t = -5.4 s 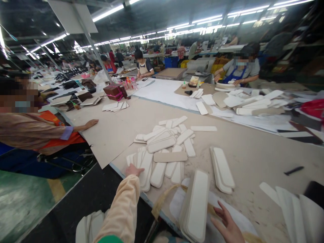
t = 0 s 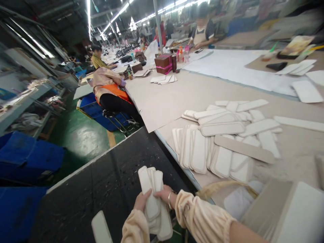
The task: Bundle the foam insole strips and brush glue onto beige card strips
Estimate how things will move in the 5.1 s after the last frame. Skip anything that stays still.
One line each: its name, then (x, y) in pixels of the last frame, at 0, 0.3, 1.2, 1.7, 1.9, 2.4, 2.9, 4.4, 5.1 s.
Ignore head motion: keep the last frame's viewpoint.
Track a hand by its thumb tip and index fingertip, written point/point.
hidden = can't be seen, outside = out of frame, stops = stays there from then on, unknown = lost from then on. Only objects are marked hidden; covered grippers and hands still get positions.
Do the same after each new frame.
thick bundle of white insole strips: (154, 201) (152, 198) hidden outside outside hidden hidden hidden hidden
left hand: (151, 188)/(151, 191) (147, 189)/(145, 186) unknown
right hand: (154, 195)/(158, 189) (146, 196)/(150, 184) unknown

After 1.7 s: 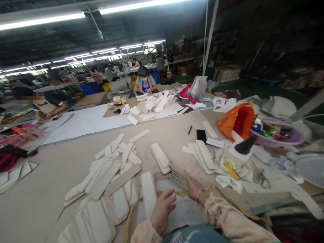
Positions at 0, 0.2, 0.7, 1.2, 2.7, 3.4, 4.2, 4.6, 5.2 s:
thick bundle of white insole strips: (178, 178) (180, 176) (185, 166) (196, 177) (204, 203) (206, 202) (202, 204) stops
left hand: (175, 194)/(174, 191) (174, 191)/(175, 190) (190, 187)/(181, 168) (199, 190)/(193, 175) (176, 177)/(193, 176) (178, 178)/(194, 176) (173, 179)/(187, 179) stops
right hand: (190, 191)/(185, 171) (191, 187)/(186, 172) (189, 182)/(189, 167) (197, 191)/(196, 179) (217, 209)/(197, 181) (217, 206)/(197, 179) (216, 201)/(200, 165) (218, 201)/(208, 203) (212, 230)/(202, 199)

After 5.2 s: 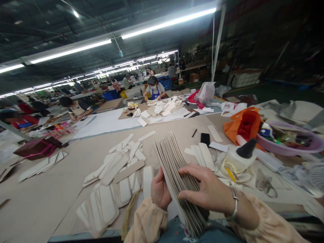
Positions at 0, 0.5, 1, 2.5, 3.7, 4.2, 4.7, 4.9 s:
thick bundle of white insole strips: (179, 182) (179, 181) (178, 181) (178, 178) (174, 178) (168, 175) (165, 177) (164, 178)
left hand: (163, 167)/(172, 165) (163, 167)/(171, 165) (162, 167)/(170, 164) (162, 168)/(170, 164) (162, 169)/(171, 165) (161, 170)/(169, 167) (159, 173)/(166, 169) (157, 173)/(165, 168)
right hand: (181, 194)/(179, 175) (180, 189)/(179, 175) (179, 189)/(178, 174) (187, 185)/(183, 148) (185, 186)/(178, 153) (185, 190)/(171, 164) (183, 193)/(167, 168) (182, 195)/(166, 168)

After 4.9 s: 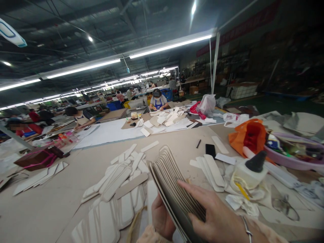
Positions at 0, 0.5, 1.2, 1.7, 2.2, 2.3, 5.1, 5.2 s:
thick bundle of white insole strips: (176, 194) (175, 195) (179, 197) (179, 197) (183, 198) (184, 198) (175, 195) (175, 195)
right hand: (196, 215)/(177, 183) (195, 218)/(176, 185) (197, 217)/(178, 185) (195, 213)/(178, 182) (194, 206)/(181, 178) (193, 205)/(181, 178) (182, 195)/(171, 168) (182, 196)/(171, 168)

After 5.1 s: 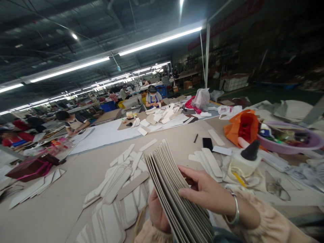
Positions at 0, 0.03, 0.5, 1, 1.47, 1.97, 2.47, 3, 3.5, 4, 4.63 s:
thick bundle of white insole strips: (176, 192) (176, 193) (177, 195) (180, 196) (181, 196) (181, 198) (182, 192) (191, 182) (198, 191) (200, 188) (158, 206)
thin bunch of white insole strips: hidden hidden hidden hidden hidden hidden hidden (190, 205) (143, 190) (136, 194) (134, 199)
right hand: (182, 192)/(169, 166) (182, 192)/(170, 166) (188, 190)/(172, 185) (182, 202)/(176, 182) (180, 202)/(179, 183) (183, 204)/(179, 187) (192, 197)/(176, 175) (197, 186)/(192, 162) (203, 194)/(200, 180) (200, 190)/(205, 180) (155, 199)/(157, 196)

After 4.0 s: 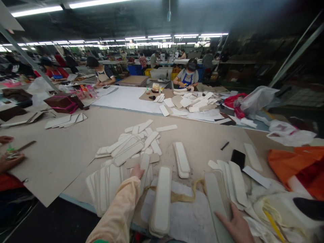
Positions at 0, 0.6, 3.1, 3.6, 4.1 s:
thick bundle of white insole strips: (218, 206) (170, 204) (165, 194) stops
left hand: (146, 165)/(143, 164) (167, 199)/(164, 187) unknown
right hand: (219, 210)/(226, 200) (170, 198)/(170, 191) unknown

